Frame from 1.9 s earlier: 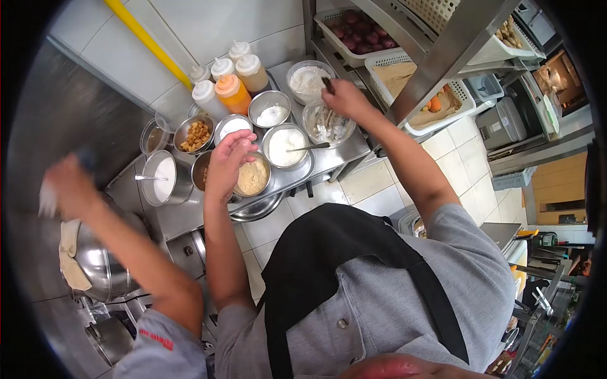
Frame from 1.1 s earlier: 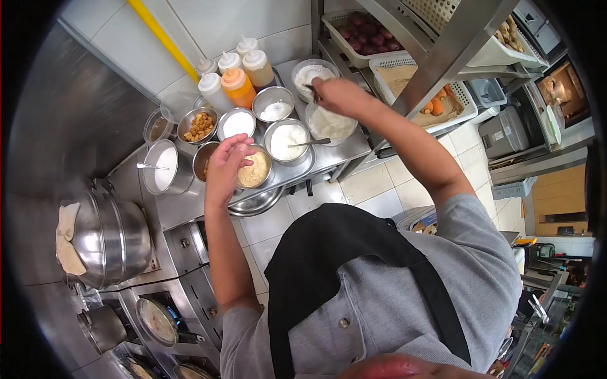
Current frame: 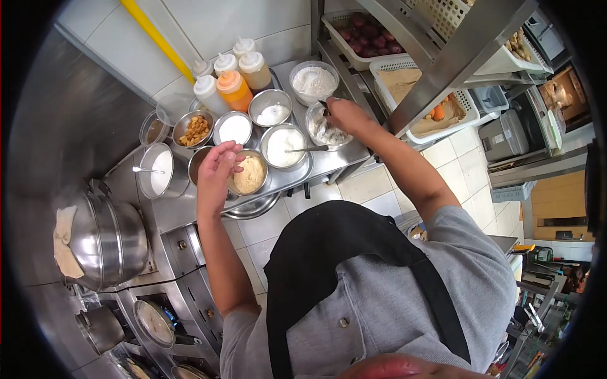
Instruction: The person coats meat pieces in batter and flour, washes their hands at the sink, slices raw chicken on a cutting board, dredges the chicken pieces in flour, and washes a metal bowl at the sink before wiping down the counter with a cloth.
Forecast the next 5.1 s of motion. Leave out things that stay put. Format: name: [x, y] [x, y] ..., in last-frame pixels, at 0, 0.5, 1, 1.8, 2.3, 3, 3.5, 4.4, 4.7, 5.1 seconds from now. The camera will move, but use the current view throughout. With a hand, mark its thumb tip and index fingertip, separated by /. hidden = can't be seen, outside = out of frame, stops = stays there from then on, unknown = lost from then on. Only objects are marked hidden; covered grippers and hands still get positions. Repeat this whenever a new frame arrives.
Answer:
bunch of floured shrimp: [326, 123] [384, 199] [452, 320] outside outside outside [451, 376] [440, 356] [444, 357] [455, 360]
metal bowl of pale batter: hidden hidden hidden hidden [391, 346] [410, 372] [435, 360] stops
left hand: [230, 152]/[234, 143] [274, 154]/[281, 144] [409, 229]/[411, 228] [409, 334]/[407, 333] [388, 338]/[389, 335] [415, 360]/[413, 360] [436, 350]/[434, 349] [440, 352]/[436, 350] [448, 341]/[442, 338] [474, 262]/[468, 261]
right hand: [331, 118]/[334, 109] [346, 97]/[350, 92] [436, 312]/[441, 310] outside outside outside outside [437, 359]/[438, 360] [446, 363]/[442, 367] [466, 326]/[462, 329]

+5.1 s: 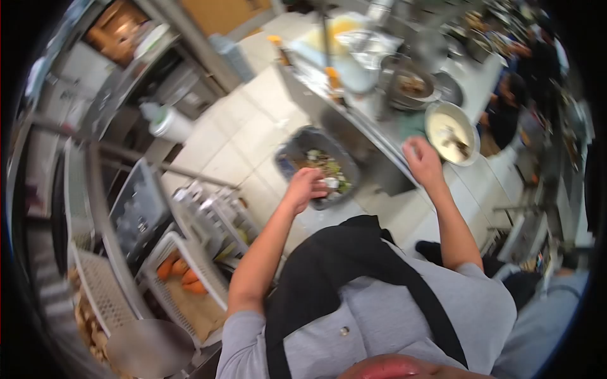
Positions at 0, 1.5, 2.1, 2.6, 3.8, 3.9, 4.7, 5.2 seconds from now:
left hand: [318, 169]/[319, 172] [144, 111]/[146, 112] [106, 108]/[107, 107] [110, 116]/[112, 114] [115, 109]/[117, 109] [116, 109]/[118, 108] [114, 127]/[119, 126] [190, 84]/[194, 86]
right hand: [404, 148]/[409, 145] [132, 89]/[135, 90] [106, 90]/[109, 91] [110, 109]/[110, 110] [108, 93]/[107, 92] [108, 94]/[108, 93] [113, 100]/[115, 101] [135, 153]/[135, 157]

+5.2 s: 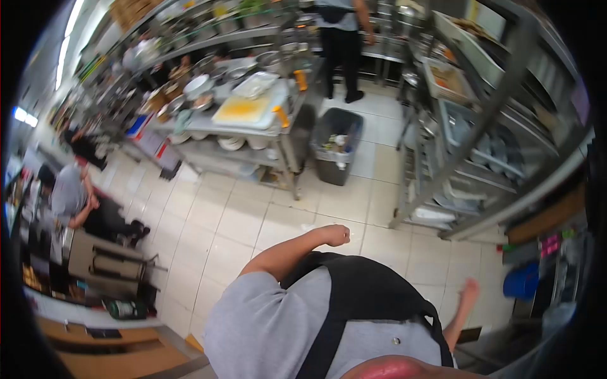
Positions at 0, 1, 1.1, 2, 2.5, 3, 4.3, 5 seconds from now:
raw chicken piece: hidden [200, 94] [200, 94] [204, 92] [224, 100] [234, 105] stops
small clear plastic bag: hidden hidden hidden [204, 92] [223, 99] [231, 103] [226, 104] [225, 105]
yellow-handled knife: [282, 117] [282, 117] [282, 117] [282, 117] [282, 117] [280, 118] [214, 115] [215, 124]
left hand: [346, 241]/[344, 240] [219, 142]/[219, 145] [207, 133]/[208, 135] [202, 91]/[206, 90] [220, 92]/[223, 95] [229, 102]/[230, 101] [219, 109]/[219, 109] [218, 108]/[217, 108]
right hand: [468, 283]/[469, 281] [261, 149]/[263, 148] [243, 136]/[246, 138] [206, 98]/[209, 102] [222, 98]/[227, 100] [277, 118]/[282, 118] [211, 129]/[214, 117] [211, 138]/[215, 125]

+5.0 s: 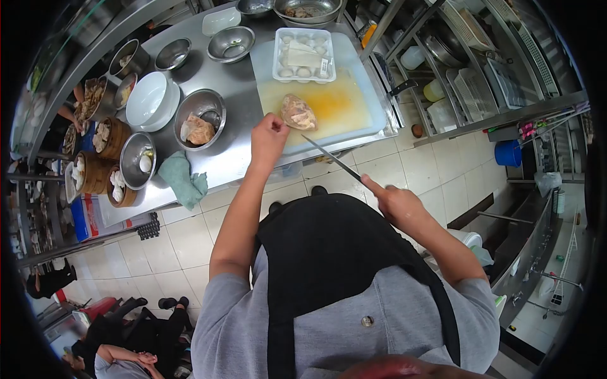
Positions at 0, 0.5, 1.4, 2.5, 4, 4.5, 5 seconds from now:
yellow-handled knife: [349, 171] [430, 152] [418, 114] hidden [407, 114] stops
small steel mixing bowl: [230, 44] [230, 44] [231, 43] [333, 86] [365, 91] [359, 86] [359, 86]
green cloth: [183, 179] [183, 179] [183, 179] [173, 169] [235, 147] [232, 154] [232, 154]
left hand: [283, 126]/[280, 126] [293, 106]/[289, 107] [210, 47]/[201, 49] [188, 177]/[175, 169] [238, 157]/[233, 143] [314, 123]/[311, 105] [292, 111]/[289, 107]
right hand: [385, 203]/[368, 176] [448, 169]/[441, 143] [375, 107]/[381, 99] [367, 79]/[367, 85] [387, 99]/[389, 102] [321, 124]/[328, 108] [305, 113]/[312, 97]

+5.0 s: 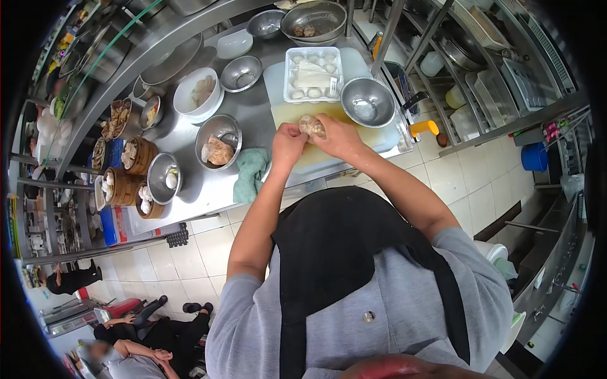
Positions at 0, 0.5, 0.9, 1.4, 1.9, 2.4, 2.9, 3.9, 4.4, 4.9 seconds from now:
raw chicken piece: [312, 127] [308, 129] [318, 130] [370, 101] [374, 98] [368, 103] [370, 105] hidden hidden [215, 257]
small clear plastic bag: [311, 127] [306, 129] [317, 130] [370, 99] [375, 96] [368, 98] [369, 89] hidden hidden hidden
small steel mixing bowl: [368, 102] [368, 102] [368, 102] [368, 102] [368, 102] [368, 102] [368, 102] [373, 102] [361, 134] [206, 261]
left hand: [303, 133]/[300, 129] [293, 128]/[293, 129] [297, 122]/[297, 120] [355, 88]/[359, 80] [355, 91]/[354, 89] [363, 81]/[365, 80] [362, 76]/[364, 75] [377, 115]/[367, 100] [366, 148]/[360, 122] [211, 268]/[203, 256]
right hand: [314, 135]/[320, 119] [323, 130]/[326, 126] [343, 130]/[326, 142] [392, 94]/[391, 90] [399, 91]/[398, 89] [384, 91]/[381, 92] [384, 73]/[380, 75] [405, 92]/[408, 86] [381, 140]/[372, 132] [214, 262]/[208, 256]

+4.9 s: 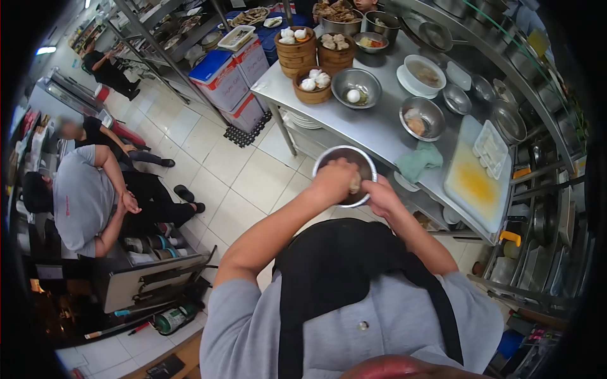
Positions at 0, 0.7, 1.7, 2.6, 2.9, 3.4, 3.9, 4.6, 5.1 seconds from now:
raw chicken piece: [353, 182] [204, 113] [142, 73] [129, 65] [130, 54] [137, 43] stops
small steel mixing bowl: [344, 176] [207, 122] [146, 78] [130, 65] [130, 54] [139, 42] stops
left hand: [347, 186]/[354, 171] [201, 119]/[199, 105] [141, 75]/[143, 74] [143, 48]/[147, 43] [144, 47]/[147, 46] [138, 37]/[141, 34] [140, 43]/[144, 37] stops
right hand: [358, 184]/[352, 174] [211, 115]/[210, 116] [148, 75]/[148, 76] [129, 65]/[132, 64] [129, 55]/[132, 54] [138, 43]/[139, 43] stops

